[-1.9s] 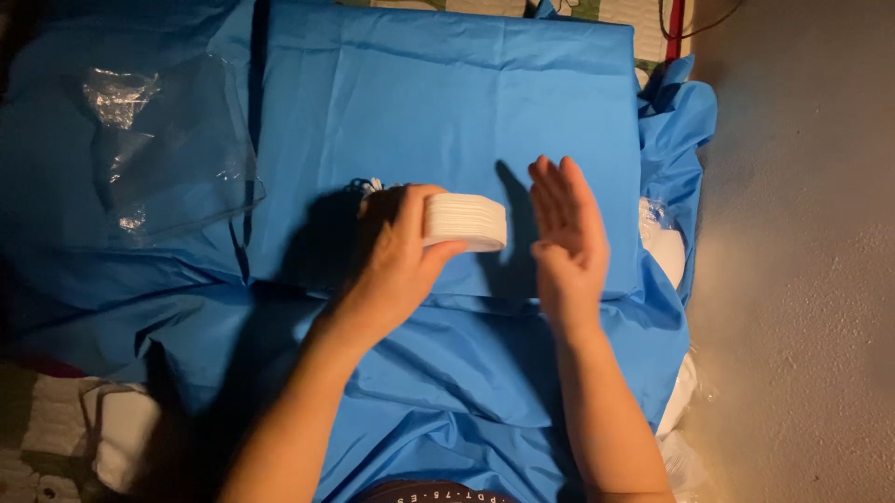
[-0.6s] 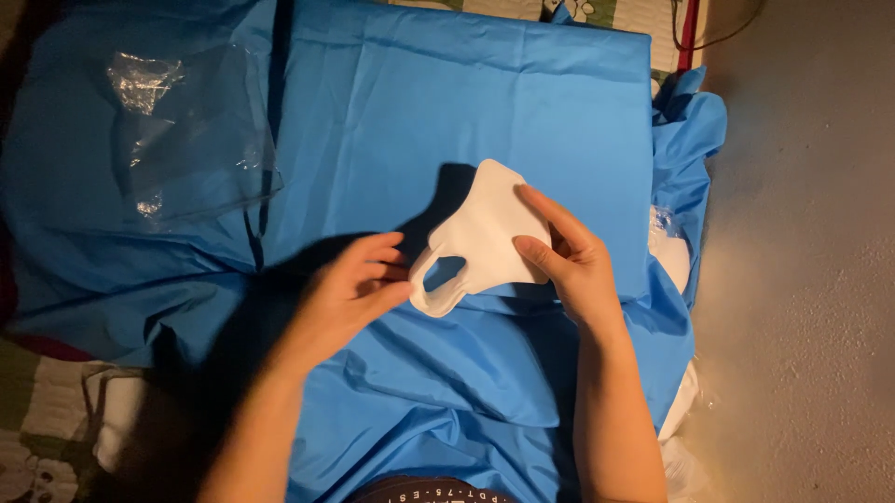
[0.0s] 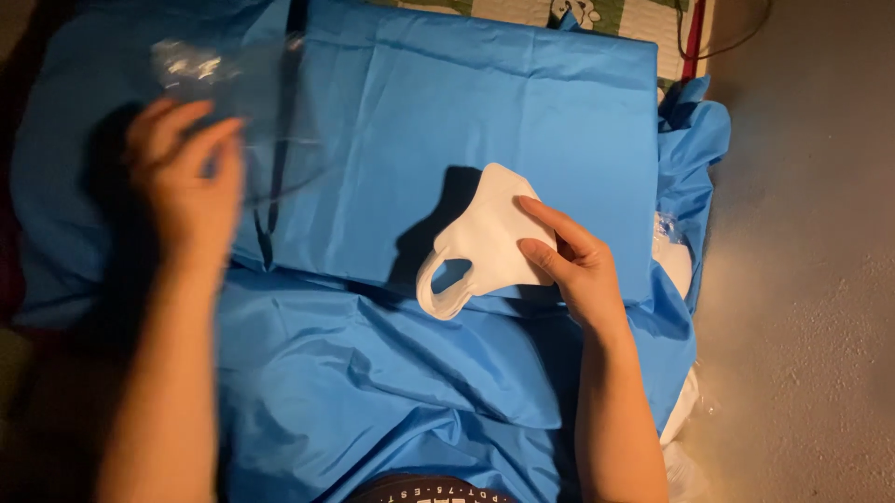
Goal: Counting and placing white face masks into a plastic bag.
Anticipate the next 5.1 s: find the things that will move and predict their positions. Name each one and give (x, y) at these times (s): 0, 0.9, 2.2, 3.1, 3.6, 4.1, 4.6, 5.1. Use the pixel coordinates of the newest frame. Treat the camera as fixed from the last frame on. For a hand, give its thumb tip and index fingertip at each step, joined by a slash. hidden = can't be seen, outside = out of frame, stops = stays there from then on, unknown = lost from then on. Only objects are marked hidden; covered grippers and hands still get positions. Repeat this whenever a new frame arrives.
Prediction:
stack of white face masks: (491, 239) (486, 249) (491, 244) (485, 239) (479, 232) (475, 212) (495, 188) (493, 158)
clear plastic bag: (240, 123) (486, 126) (500, 134) (494, 135) (494, 132) (499, 130) (500, 131) (492, 136)
left hand: (227, 127)/(235, 123) (464, 168)/(472, 147) (443, 202)/(395, 121) (481, 223)/(460, 177) (483, 211)/(459, 179) (451, 192)/(457, 184) (455, 201)/(465, 182) (455, 214)/(452, 163)
right hand: (524, 245)/(523, 205) (521, 246)/(517, 214) (529, 227)/(530, 204) (508, 265)/(523, 202) (524, 240)/(498, 198) (524, 218)/(491, 173) (531, 209)/(499, 167) (507, 185)/(462, 137)

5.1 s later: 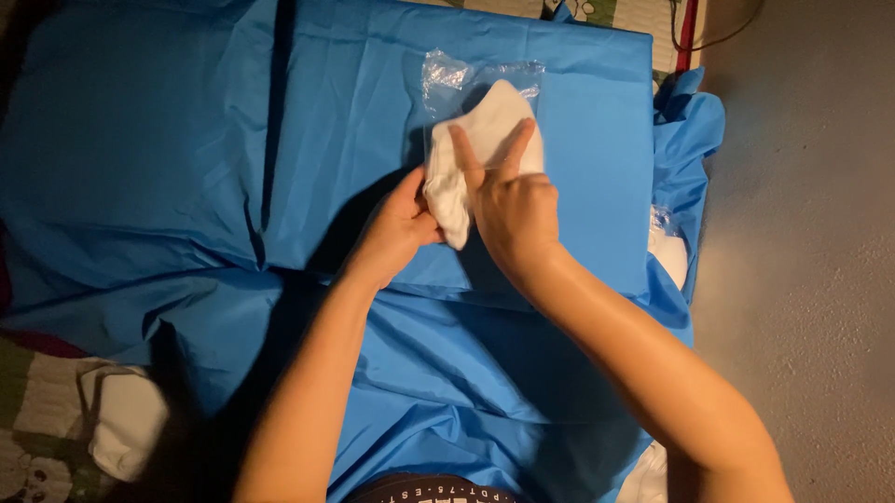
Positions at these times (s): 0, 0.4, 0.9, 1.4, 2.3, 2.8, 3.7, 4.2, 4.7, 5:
stack of white face masks: (485, 151) (482, 112) (478, 145) (480, 147) (476, 139) (471, 140) (476, 133) stops
clear plastic bag: (484, 129) (478, 119) (482, 147) (483, 150) (469, 136) (464, 137) (485, 127) (485, 131) stops
left hand: (447, 209)/(444, 156) (452, 219)/(423, 145) (447, 243)/(449, 184) (420, 79)/(419, 85) (469, 190)/(474, 148) (461, 230)/(451, 216) (470, 177)/(477, 127) (460, 179)/(469, 139) (429, 196)/(436, 186) (443, 240)/(436, 203)
right hand: (499, 179)/(453, 129) (471, 142)/(441, 84) (498, 196)/(472, 133) (487, 191)/(480, 140) (480, 205)/(490, 157) (475, 209)/(494, 165) (478, 241)/(471, 212) (483, 249)/(473, 230) (532, 247)/(505, 207) (512, 218)/(506, 221)

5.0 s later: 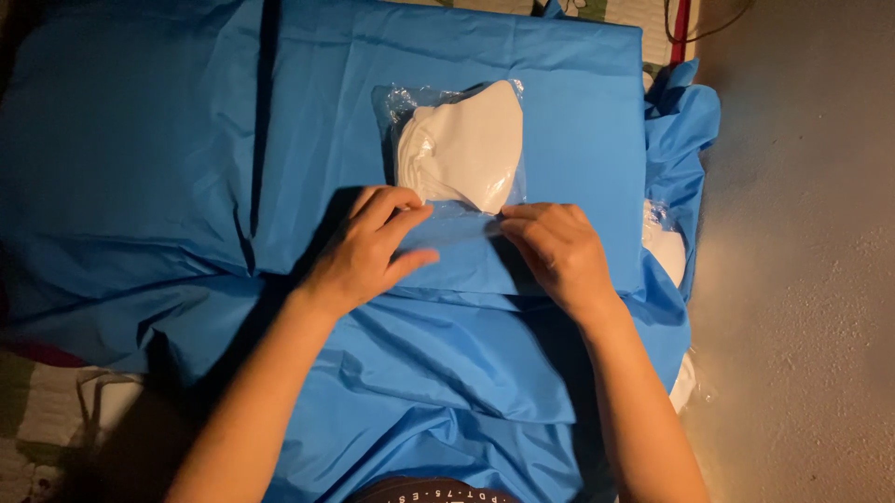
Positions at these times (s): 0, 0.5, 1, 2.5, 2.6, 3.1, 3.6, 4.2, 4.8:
stack of white face masks: (464, 147) (464, 147) (460, 159) hidden (98, 451) stops
clear plastic bag: (460, 156) (459, 146) (457, 162) hidden (98, 451) stops
stack of white face masks: (666, 251) (666, 251) (666, 251) (660, 244) (657, 244) (788, 202) (544, 206) (465, 225) (487, 205)
clear plastic bag: (663, 238) (663, 238) (663, 238) (658, 235) (656, 235) (763, 216) (544, 214) (458, 227) (499, 164)
left hand: (438, 250)/(431, 214) (429, 197)/(405, 194) (439, 213)/(435, 189) (151, 338)/(83, 316) (212, 296)/(168, 272) (347, 282)/(328, 247) (467, 240)/(459, 224) (371, 185)/(337, 137) (439, 171)/(422, 153)
right hand: (506, 227)/(500, 230) (503, 189)/(512, 194) (511, 190)/(525, 173) (650, 266)/(666, 236) (649, 262)/(668, 236) (718, 244)/(746, 224) (549, 283)/(555, 208) (524, 226)/(545, 175) (509, 241)/(540, 177)

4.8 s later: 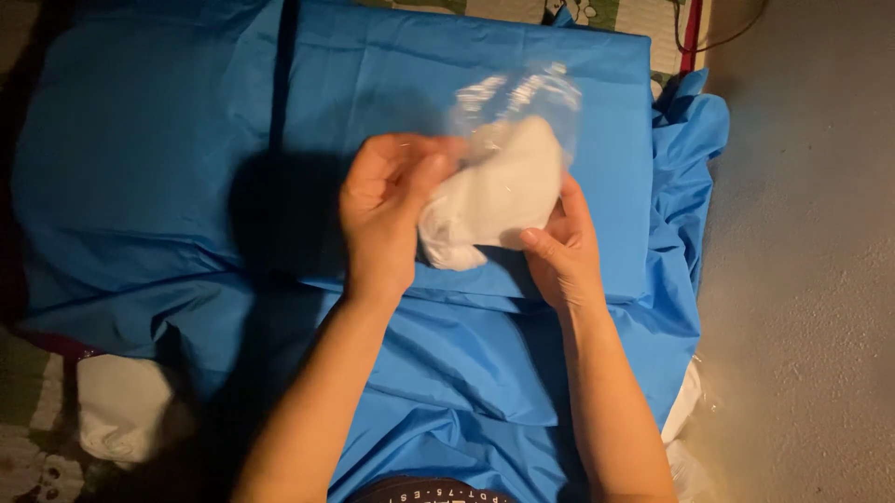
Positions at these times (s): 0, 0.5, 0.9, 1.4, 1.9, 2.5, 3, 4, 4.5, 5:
stack of white face masks: (495, 193) (540, 183) (595, 140) (601, 132) stops
clear plastic bag: (506, 147) (351, 115) (209, 129) (210, 121) stops
white face mask: hidden hidden hidden hidden (615, 111) (616, 114) (613, 120) (466, 178) (481, 187) (481, 187)
left hand: (449, 156)/(433, 139) (245, 53)/(217, 35) (178, 104)/(117, 51) (448, 183)/(451, 156) (435, 169)/(440, 151) (434, 168)/(440, 150) (432, 169)/(438, 151) (394, 183)/(401, 164) (397, 187)/(401, 163) (391, 182)/(394, 160)
right hand: (516, 229)/(547, 168) (562, 203)/(588, 154) (616, 148)/(674, 100) (620, 143)/(665, 120) (632, 143)/(666, 120) (636, 148)/(676, 108) (634, 147)/(654, 128) (506, 201)/(496, 191) (536, 204)/(528, 188) (611, 154)/(661, 125)

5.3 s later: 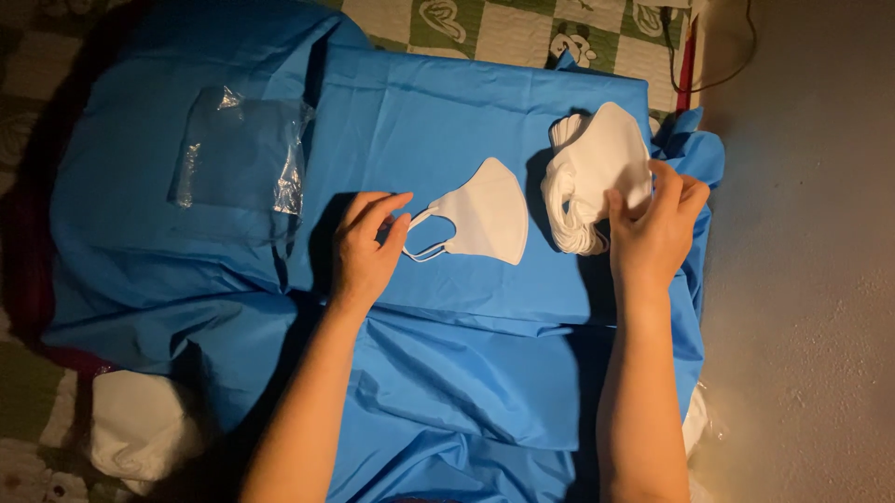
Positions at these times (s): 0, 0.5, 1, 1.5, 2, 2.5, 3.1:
white face mask: (606, 161) (559, 196) (493, 202) (489, 209) stops
white face mask: hidden hidden hidden hidden (610, 165) (606, 161) (572, 178)
left hand: (404, 214)/(408, 193) (416, 221)/(407, 184) (422, 215)/(423, 186) (429, 223)/(432, 201) (431, 224)/(429, 201) (422, 219)/(424, 200) (429, 222)/(416, 187)
right hand: (614, 194)/(656, 168) (592, 222)/(598, 217) (529, 234)/(548, 191) (525, 234)/(518, 220) (635, 199)/(657, 177) (610, 192)/(663, 165) (614, 216)/(615, 217)

